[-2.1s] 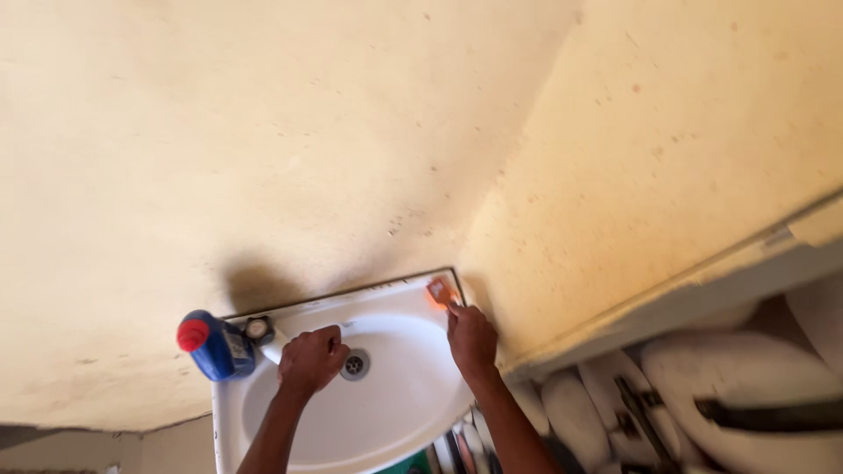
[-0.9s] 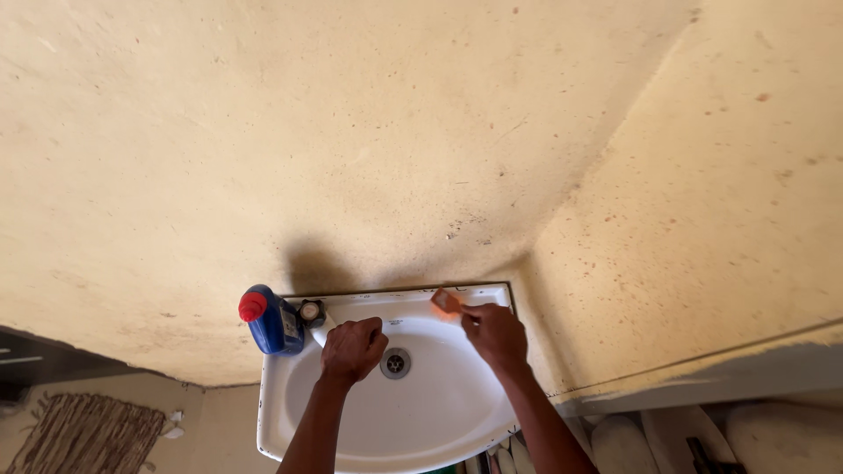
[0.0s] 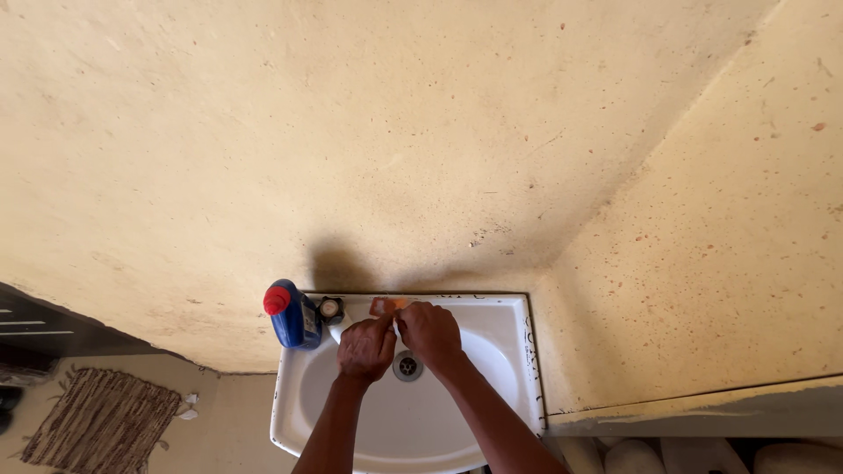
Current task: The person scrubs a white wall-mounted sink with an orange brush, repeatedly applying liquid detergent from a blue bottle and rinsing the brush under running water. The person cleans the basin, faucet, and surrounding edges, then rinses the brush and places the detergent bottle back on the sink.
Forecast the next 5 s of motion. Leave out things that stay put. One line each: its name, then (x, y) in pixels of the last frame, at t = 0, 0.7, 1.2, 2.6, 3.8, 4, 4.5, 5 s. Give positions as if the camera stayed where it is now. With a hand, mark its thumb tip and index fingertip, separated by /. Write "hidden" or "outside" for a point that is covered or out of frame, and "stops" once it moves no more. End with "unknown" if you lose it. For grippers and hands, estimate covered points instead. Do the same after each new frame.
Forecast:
orange scrub brush: (386, 307) (417, 304) (466, 309) (439, 307) (495, 315) (488, 320) (475, 333) (379, 381)
left hand: (388, 329)/(390, 322) (377, 322)/(373, 328) (381, 325)/(376, 331) stops
right hand: (399, 319)/(402, 322) (430, 321)/(430, 314) (477, 327)/(477, 320) (452, 326)/(452, 317) (501, 339)/(504, 326) (499, 346)/(501, 332) (487, 358)/(489, 356) (393, 379)/(391, 379)

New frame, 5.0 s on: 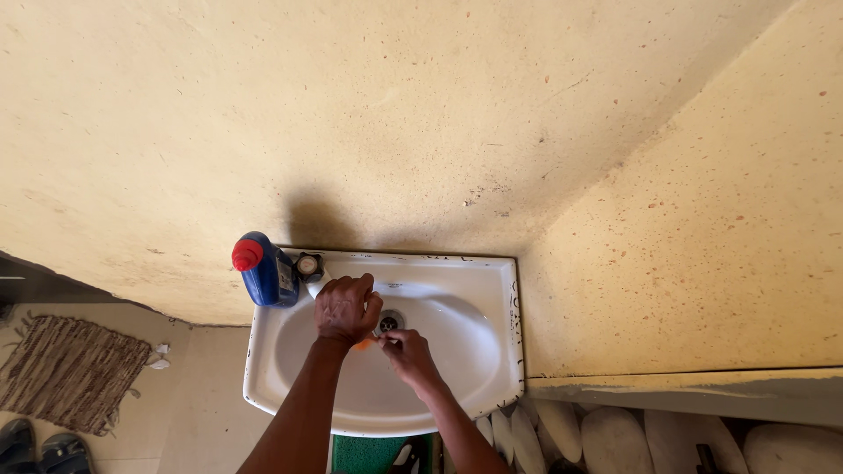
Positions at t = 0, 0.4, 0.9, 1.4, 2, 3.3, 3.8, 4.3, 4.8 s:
orange scrub brush: (367, 342) (368, 343) (378, 339) (500, 285) (495, 275) (400, 272) (386, 272) (453, 274) (480, 281)
right hand: (382, 341)/(379, 341) (385, 341)/(377, 349) (411, 346)/(401, 347) (502, 319)/(509, 302) (500, 305)/(502, 295) (413, 300)/(408, 287) (397, 306)/(399, 285) (460, 308)/(459, 301) (490, 315)/(489, 296)

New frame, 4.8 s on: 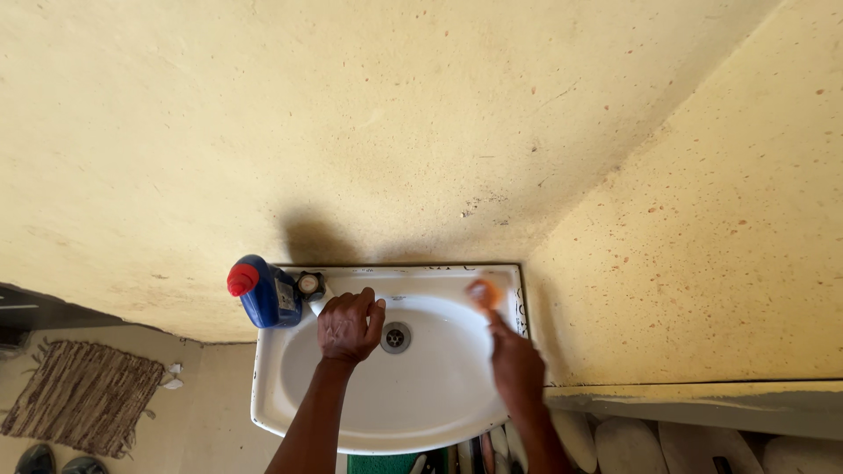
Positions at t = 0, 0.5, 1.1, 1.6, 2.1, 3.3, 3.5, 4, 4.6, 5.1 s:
orange scrub brush: (482, 294) (440, 287) (489, 298) (442, 288) (412, 287) (395, 290) (402, 291) (495, 286) (498, 288) (495, 280)
right hand: (494, 328)/(492, 308) (449, 323)/(450, 301) (496, 334)/(499, 315) (450, 320)/(449, 298) (426, 318)/(422, 298) (413, 326)/(410, 301) (421, 326)/(418, 306) (495, 314)/(501, 301) stops

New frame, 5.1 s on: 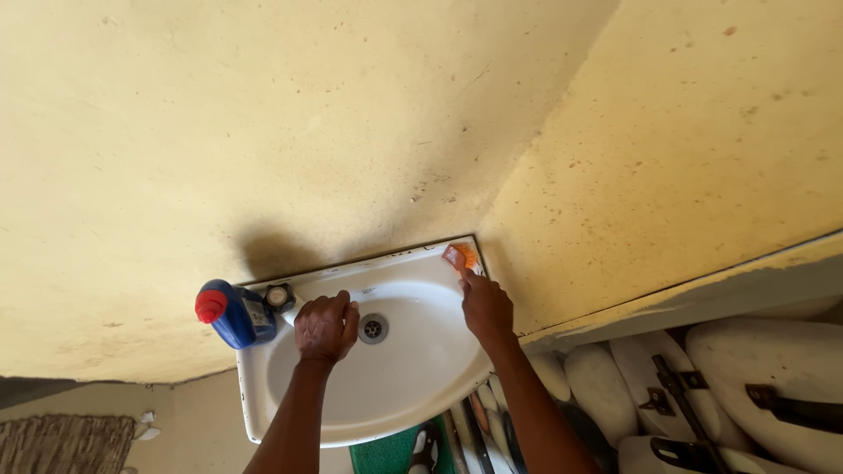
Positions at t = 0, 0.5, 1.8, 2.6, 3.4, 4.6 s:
orange scrub brush: (458, 258) (483, 335) (438, 317) (402, 315) (362, 357) (446, 330)
right hand: (465, 285)/(466, 278) (488, 368)/(491, 345) (446, 335)/(448, 333) (415, 329)/(417, 331) (372, 358)/(364, 361) (466, 339)/(460, 334)

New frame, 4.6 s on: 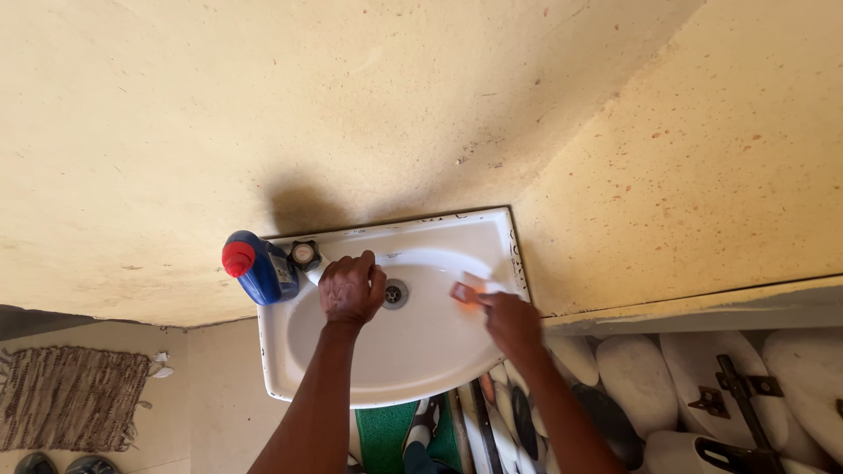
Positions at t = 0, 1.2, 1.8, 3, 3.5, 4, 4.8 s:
orange scrub brush: (468, 295) (403, 333) (379, 346) (405, 324) (377, 329) (364, 322) (353, 324)
blue detergent bottle with red cap: (261, 269) (261, 269) (261, 269) (261, 269) (261, 269) (289, 280) (213, 354)
left hand: (373, 267)/(368, 274) (373, 268)/(367, 275) (312, 387)/(312, 362) (320, 413)/(313, 367) (274, 358)/(245, 314) (298, 318)/(267, 239) (222, 370)/(221, 344)
right hand: (488, 306)/(481, 300) (407, 335)/(414, 337) (391, 346)/(395, 345) (417, 323)/(418, 321) (389, 327)/(397, 321) (383, 326)/(386, 321) (396, 336)/(388, 335)

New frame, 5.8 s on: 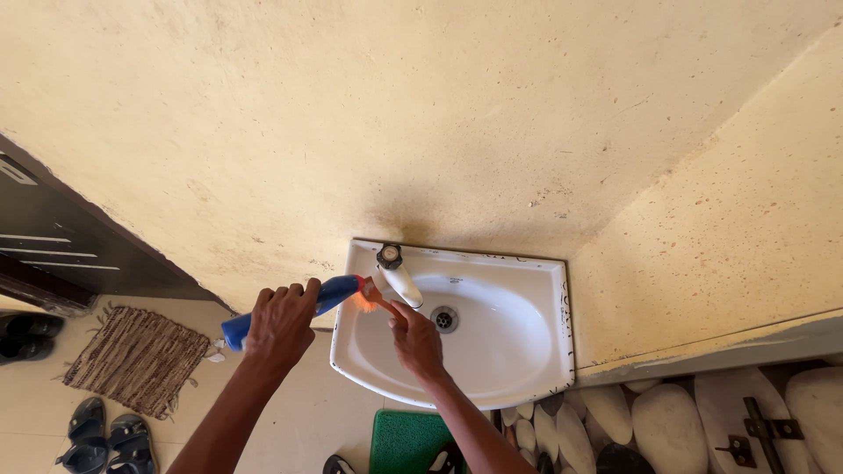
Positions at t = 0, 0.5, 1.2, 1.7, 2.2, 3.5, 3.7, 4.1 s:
orange scrub brush: (369, 295) (437, 324) hidden hidden hidden (418, 311) (440, 323) (375, 304)
blue detergent bottle with red cap: (291, 311) (299, 316) (288, 332) (292, 331) (301, 330) (287, 334) (286, 348) (303, 340)
left hand: (294, 321)/(308, 296) (307, 320)/(314, 301) (302, 333)/(302, 314) (304, 334)/(305, 317) (311, 335)/(316, 312) (307, 333)/(300, 313) (305, 346)/(296, 327) (322, 331)/(306, 322)
right hand: (393, 322)/(395, 303) (439, 310)/(437, 271) (384, 260)/(405, 258) (396, 273)/(401, 250) (385, 268)/(402, 256) (424, 286)/(439, 284) (465, 332)/(461, 325) (401, 333)/(388, 313)

